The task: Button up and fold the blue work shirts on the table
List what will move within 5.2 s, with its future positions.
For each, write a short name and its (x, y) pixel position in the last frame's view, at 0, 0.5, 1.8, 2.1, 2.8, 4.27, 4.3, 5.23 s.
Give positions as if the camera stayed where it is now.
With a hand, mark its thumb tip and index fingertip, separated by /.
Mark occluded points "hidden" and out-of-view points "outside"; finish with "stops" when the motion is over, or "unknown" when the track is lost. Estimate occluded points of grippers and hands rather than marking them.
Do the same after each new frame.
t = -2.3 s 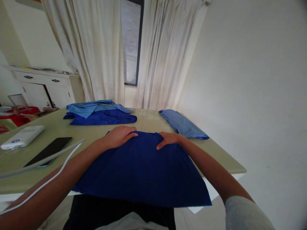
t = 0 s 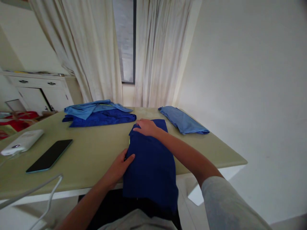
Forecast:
folded dark blue work shirt: (151, 161) hidden (197, 110) (180, 119) stops
dark blue work shirt with reflective stripe: (103, 119) (103, 119) (103, 119) (103, 119) (103, 119) (139, 141) (141, 142) (164, 159)
crumpled light blue work shirt: (94, 108) (94, 108) (94, 108) (94, 108) (94, 108) hidden hidden (116, 125)
left hand: (136, 152)/(136, 148) (163, 185)/(166, 171) (135, 161)/(137, 159) (134, 159)/(136, 158) (119, 126)/(119, 127) unknown

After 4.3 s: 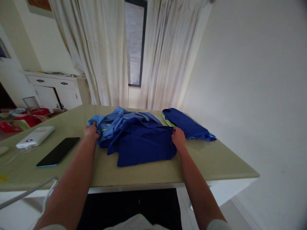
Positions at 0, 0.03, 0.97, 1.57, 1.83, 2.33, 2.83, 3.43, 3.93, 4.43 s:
dark blue work shirt with reflective stripe: (144, 144) (145, 144) (169, 164) (166, 161) (165, 161) (166, 159) (166, 160) (161, 161) (158, 137) (140, 117)
crumpled light blue work shirt: hidden hidden (123, 126) (118, 122) (121, 123) (110, 122) stops
right hand: (175, 131)/(173, 129) (174, 130)/(173, 128) (180, 158)/(173, 147) (172, 157)/(166, 147) (171, 158)/(166, 146) (171, 158)/(166, 147) (171, 158)/(166, 148) (162, 161)/(162, 142) unknown

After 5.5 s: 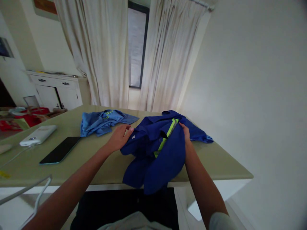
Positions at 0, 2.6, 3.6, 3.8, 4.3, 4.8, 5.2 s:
dark blue work shirt with reflective stripe: (156, 148) (154, 137) (144, 164) (144, 164) (141, 164) (139, 164) (138, 167)
right hand: (177, 121)/(176, 122) (176, 72)/(184, 71) (179, 139)/(182, 138) (177, 138)/(180, 138) (174, 137)/(174, 132) (165, 125)/(166, 118) (146, 140)/(142, 135)

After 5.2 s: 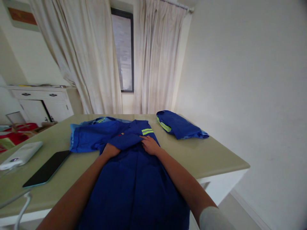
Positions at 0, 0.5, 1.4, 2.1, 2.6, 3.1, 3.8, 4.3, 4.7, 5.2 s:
dark blue work shirt with reflective stripe: (137, 174) (138, 173) (139, 168) (139, 152) (140, 154) (139, 144) (141, 164) (140, 170) (140, 170) (143, 170)
left hand: (122, 146)/(124, 141) (124, 143)/(122, 139) (133, 141)/(127, 134) (125, 133)/(125, 131) (101, 192)/(109, 176) (94, 154)/(92, 158) outside/(75, 229) unknown
right hand: (142, 144)/(137, 140) (178, 131)/(186, 130) (158, 135)/(161, 128) (145, 143)/(147, 136) (167, 198)/(156, 168) (187, 155)/(181, 151) (187, 182)/(182, 177) (151, 157)/(152, 151) (144, 142)/(143, 136) (146, 145)/(145, 143)

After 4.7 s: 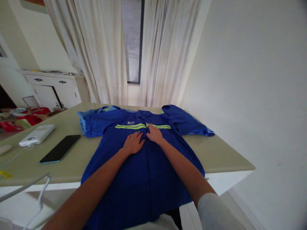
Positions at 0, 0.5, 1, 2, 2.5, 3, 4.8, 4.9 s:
left hand: (144, 139)/(143, 133) (147, 135)/(145, 135) (145, 132)/(146, 133) (145, 131)/(147, 132) (149, 136)/(149, 135) (148, 132)/(147, 136) (153, 147)/(153, 146) (153, 146)/(152, 148)
right hand: (148, 134)/(148, 127) (150, 137)/(149, 135) (147, 135)/(147, 136) (148, 135)/(148, 135) (150, 138)/(149, 136) (150, 144)/(148, 143) (155, 134)/(155, 132) (155, 134)/(155, 132)

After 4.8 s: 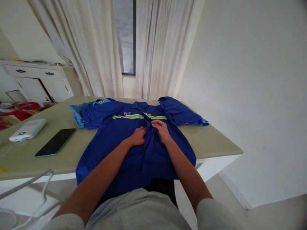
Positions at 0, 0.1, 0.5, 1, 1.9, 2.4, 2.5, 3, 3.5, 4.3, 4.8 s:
dark blue work shirt with reflective stripe: (142, 146) (142, 146) (141, 145) (141, 143) (141, 142) (141, 142) (141, 142) (142, 143) (141, 142) (141, 137) (139, 133)
left hand: (150, 138)/(150, 137) (150, 137)/(149, 139) (148, 143)/(144, 147) (148, 144)/(143, 149) (148, 141)/(145, 144) (150, 147)/(152, 145) (148, 146)/(154, 143) (152, 149)/(152, 141) (149, 143)/(151, 140) (146, 110)/(144, 105) (142, 112)/(143, 109)
right hand: (152, 125)/(152, 123) (152, 125)/(152, 124) (148, 142)/(144, 141) (147, 153)/(150, 157) (147, 155)/(146, 155) (151, 150)/(152, 146) (155, 145)/(157, 141) (169, 140)/(168, 137) (168, 142)/(167, 139) (152, 164)/(150, 161) (150, 150)/(146, 150)

